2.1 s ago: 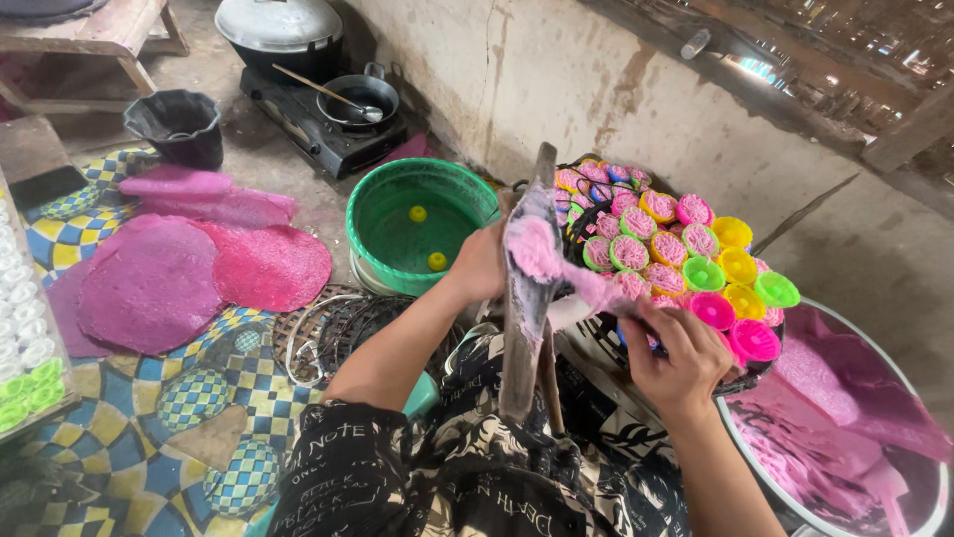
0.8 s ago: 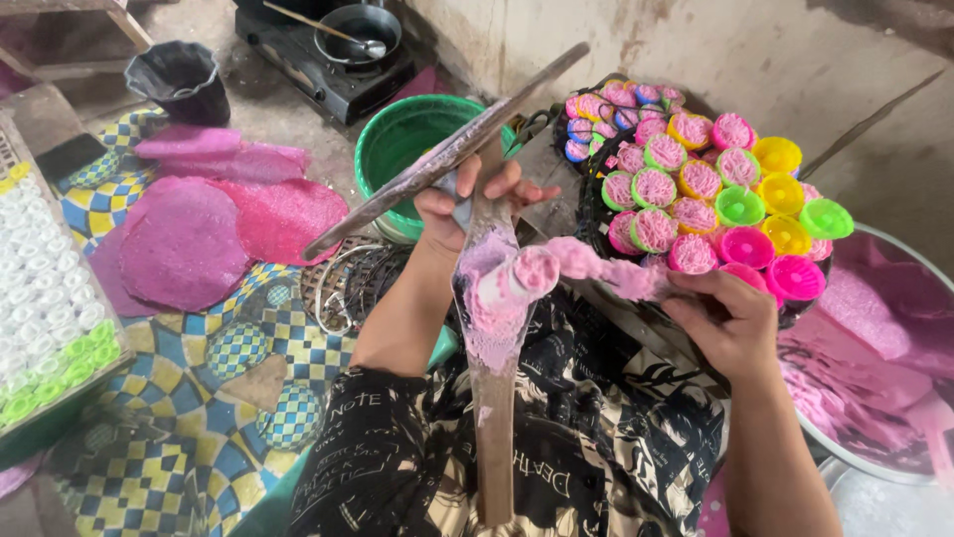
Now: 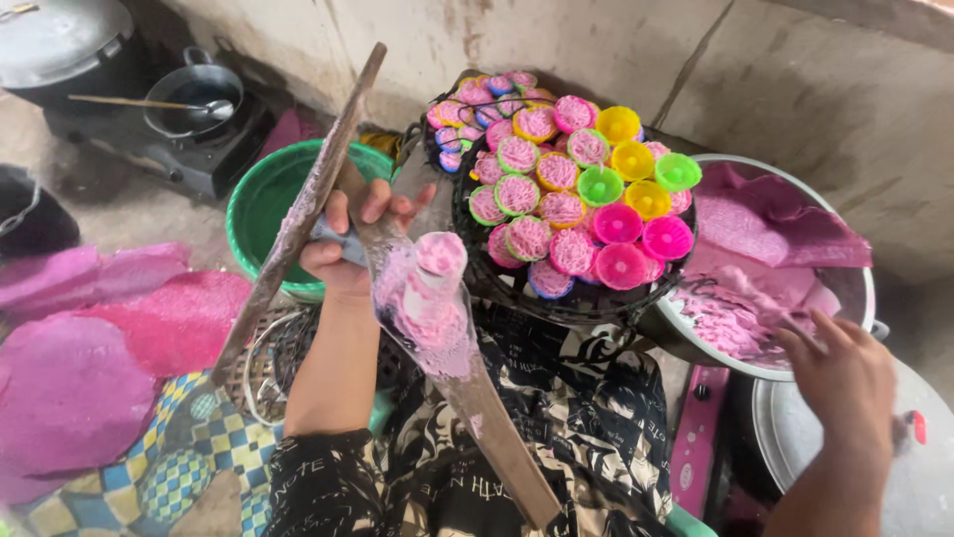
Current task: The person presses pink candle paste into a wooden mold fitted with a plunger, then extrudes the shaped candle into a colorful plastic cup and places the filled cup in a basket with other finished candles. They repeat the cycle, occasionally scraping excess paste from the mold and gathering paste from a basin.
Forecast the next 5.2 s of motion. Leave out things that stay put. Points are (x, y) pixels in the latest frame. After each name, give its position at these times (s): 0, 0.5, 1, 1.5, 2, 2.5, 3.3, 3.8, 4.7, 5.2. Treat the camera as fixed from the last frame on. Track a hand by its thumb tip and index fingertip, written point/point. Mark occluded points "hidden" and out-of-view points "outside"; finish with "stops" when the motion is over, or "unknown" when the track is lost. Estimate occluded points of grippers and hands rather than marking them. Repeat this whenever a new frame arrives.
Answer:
wooden press mold with metal barrel: (303, 213) (486, 267) (526, 249) (562, 199) (705, 172) (634, 101) (639, 114) (681, 134) (648, 158) (628, 154)
wooden plunger with white piston: (428, 313) (658, 274) (626, 228) (643, 186) (833, 99) (699, 72) (692, 97) (755, 100) (700, 142) (674, 143)
flat wooden spatula: (783, 331) (754, 349) stops
left hand: (334, 255)/(341, 235) (521, 293)/(551, 227) (527, 279)/(530, 249) (565, 247)/(588, 187) outside outside outside outside (570, 9)/(595, 27) (557, 9)/(580, 24)
right hand: (779, 327)/(817, 306) (690, 331)/(605, 282) (606, 327)/(661, 238) (695, 291)/(614, 247) (900, 256)/(723, 256) (760, 123)/(682, 147) (755, 179)/(714, 203) (835, 153)/(741, 194) (768, 213)/(755, 236) (735, 212)/(732, 236)

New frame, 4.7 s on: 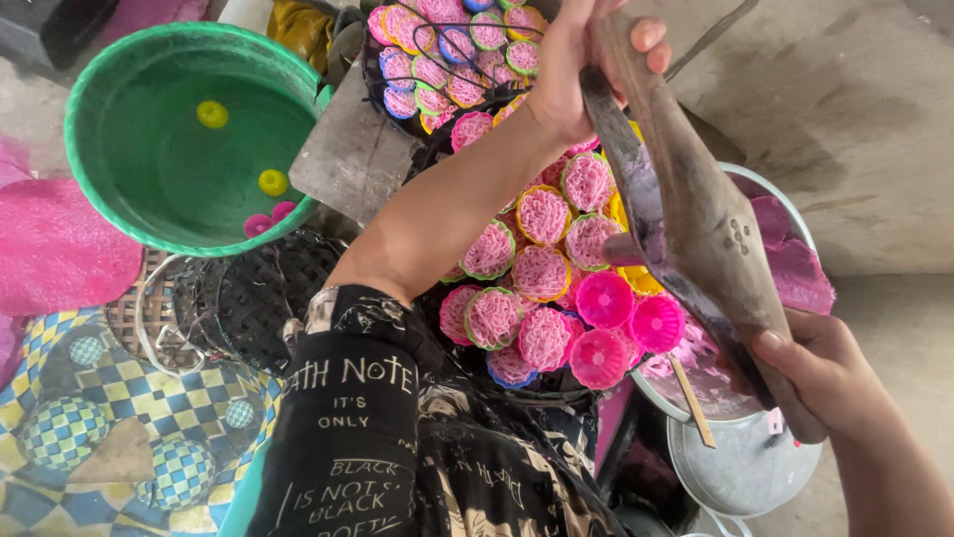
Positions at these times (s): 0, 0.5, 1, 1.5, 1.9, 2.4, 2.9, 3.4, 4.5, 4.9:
wooden press mold with metal barrel: (645, 231) (622, 219) (701, 270) (630, 290) (640, 281) (656, 292) (651, 279) (674, 280) (229, 349) (241, 354)
wooden plunger with white piston: (715, 236) (684, 225) (781, 272) (682, 303) (695, 292) (708, 306) (698, 291) (721, 295) (145, 367) (160, 370)
left hand: outside/(624, 20) outside/(603, 7) (674, 3)/(692, 52) (584, 47)/(629, 79) (587, 33)/(639, 74) (662, 187)/(689, 183) (590, 244)/(623, 220) (580, 308)/(587, 252) (189, 347)/(174, 315) (198, 341)/(166, 310)
right hand: (761, 334)/(735, 335) (725, 320)/(710, 331) (831, 367)/(754, 383) (746, 381)/(716, 406) (748, 367)/(723, 366) (756, 402)/(721, 380) (723, 382)/(689, 364) (735, 384)/(696, 368) (605, 245)/(608, 212) (613, 240)/(614, 219)

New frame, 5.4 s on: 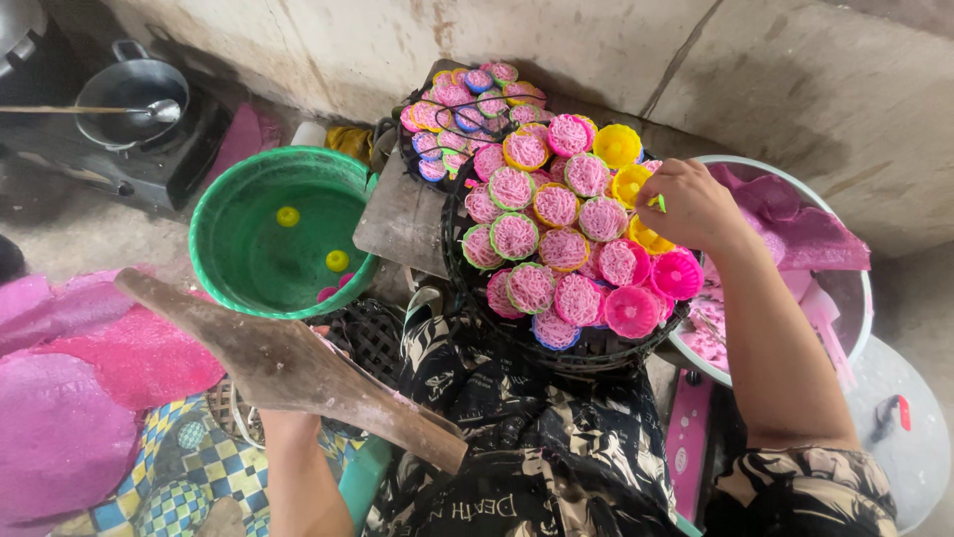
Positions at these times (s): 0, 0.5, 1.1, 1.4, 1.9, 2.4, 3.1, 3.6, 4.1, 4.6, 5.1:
wooden press mold with metal barrel: (340, 352) (340, 352) (355, 357) (481, 322) (632, 399) (580, 376) (508, 316) (530, 305) (541, 293) (542, 301) (517, 328)
wooden plunger with white piston: (291, 368) (295, 370) (310, 367) (502, 325) (702, 413) (952, 468) (656, 361) (655, 352) (666, 338) (664, 342) (646, 357)
flat wooden spatula: (754, 375) (754, 375) (754, 375) (754, 375) (754, 375) (754, 375) (801, 337) (828, 314) (757, 295) (735, 329) (742, 338)
left hand: (319, 353)/(292, 327) (320, 351)/(299, 327) (341, 359)/(325, 330) (505, 353)/(484, 336) (597, 415)/(599, 399) (602, 388)/(622, 330) (574, 354)/(565, 319) (577, 349)/(584, 304) (587, 345)/(594, 295) (593, 346)/(596, 304) (573, 370)/(575, 326)
right hand: (643, 212)/(645, 206) (632, 208)/(635, 201) (636, 222)/(619, 212) (592, 269)/(601, 202) (651, 435)/(676, 416) outside (733, 367)/(731, 367) (786, 302)/(784, 309) (718, 288)/(722, 301) (734, 330)/(735, 334) (740, 343)/(740, 341)

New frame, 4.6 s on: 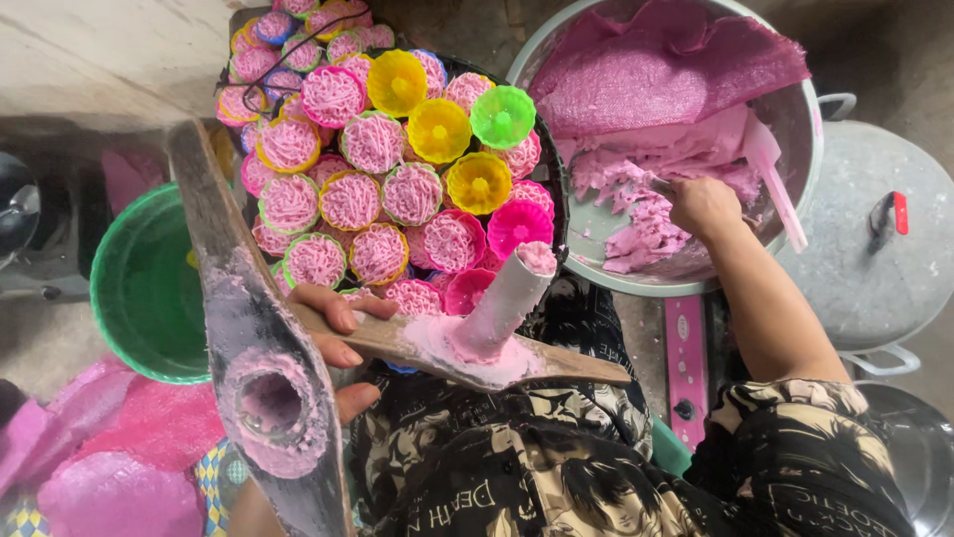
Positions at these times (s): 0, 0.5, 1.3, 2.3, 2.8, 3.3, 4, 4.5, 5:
wooden press mold with metal barrel: (268, 397) (237, 452) (282, 462) (429, 423) (362, 406) (325, 426) (312, 395) (321, 414) (351, 390)
wooden plunger with white piston: (474, 349) (454, 381) (481, 401) (414, 473) (383, 466) (344, 478) (348, 454) (348, 475) (426, 424)
flat wooden spatula: (674, 192) (677, 207) (724, 246) (588, 376) outside outside outside outside (388, 425)
left hand: (388, 391)/(348, 361) (366, 436)/(324, 407) (400, 440)/(363, 423) (428, 448)/(405, 400) (354, 424)/(321, 381) (330, 447)/(291, 415) (304, 417)/(273, 397) (320, 433)/(282, 402) (350, 401)/(323, 362)
right hand: (673, 194)/(678, 196) (676, 214)/(679, 208) (694, 253)/(692, 251) (644, 342)/(602, 298) outside (439, 536)/(442, 490) outside outside (451, 372)/(442, 347)

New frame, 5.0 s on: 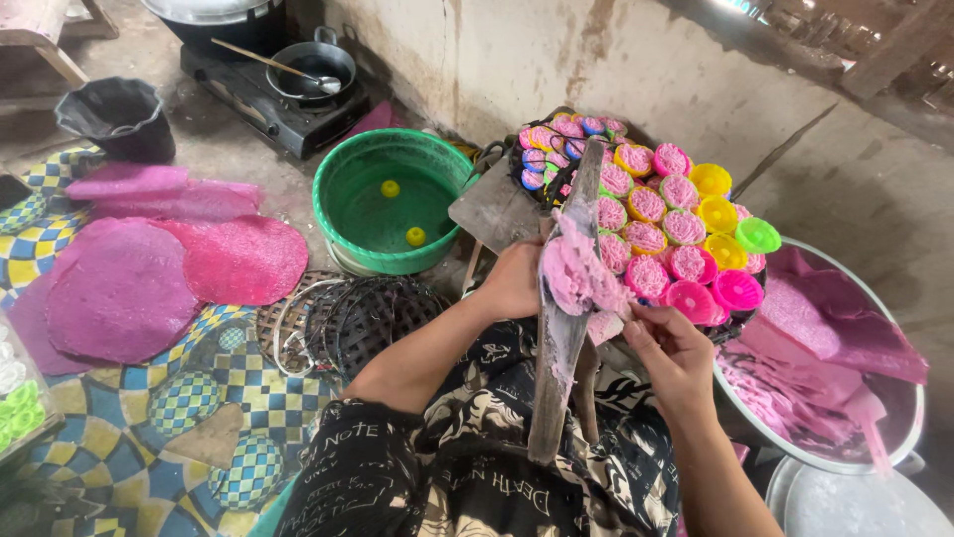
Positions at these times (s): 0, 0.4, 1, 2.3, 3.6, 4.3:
wooden press mold with metal barrel: (568, 291) (572, 302) (573, 292) (633, 257) (706, 273) (786, 271)
wooden plunger with white piston: (590, 351) (595, 342) (588, 345) (680, 399) (802, 300) (896, 262)
flat wooden spatula: (629, 303) (657, 307) (650, 315) (762, 399) stops
left hand: (568, 294)/(565, 264) (567, 296)/(562, 271) (571, 292)/(569, 266) (614, 275)/(667, 240) (687, 287)/(762, 211) (793, 93)/(859, 96)
right hand: (633, 334)/(635, 317) (665, 324)/(689, 314) (654, 330)/(673, 316) (645, 400)/(609, 472) (810, 428)/(704, 355) (953, 397)/(814, 355)

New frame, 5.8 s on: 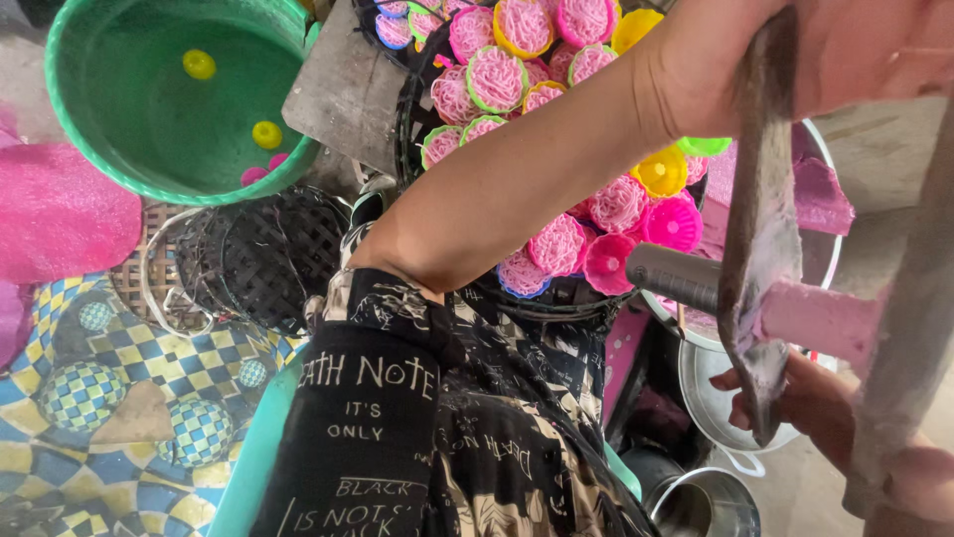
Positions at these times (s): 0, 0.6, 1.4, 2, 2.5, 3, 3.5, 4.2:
wooden press mold with metal barrel: (757, 283) (670, 257) (661, 248) (757, 231) (710, 213) (740, 216) (731, 196) (828, 251)
wooden plunger with white piston: (909, 328) (748, 266) (732, 266) (825, 235) (762, 213) (794, 228) (777, 209) (871, 276)
left hand: outside outside/(679, 56) outside/(667, 63) outside/(790, 12) outside/(719, 6) outside/(804, 0) (729, 153)/(702, 141) (681, 208)/(697, 120)
right hand: (798, 382)/(732, 360) (795, 375)/(732, 358) (756, 361)/(735, 365) (859, 316)/(805, 328) (799, 287)/(766, 308) (820, 312)/(783, 315) (784, 299)/(745, 308) (839, 365)/(778, 344)

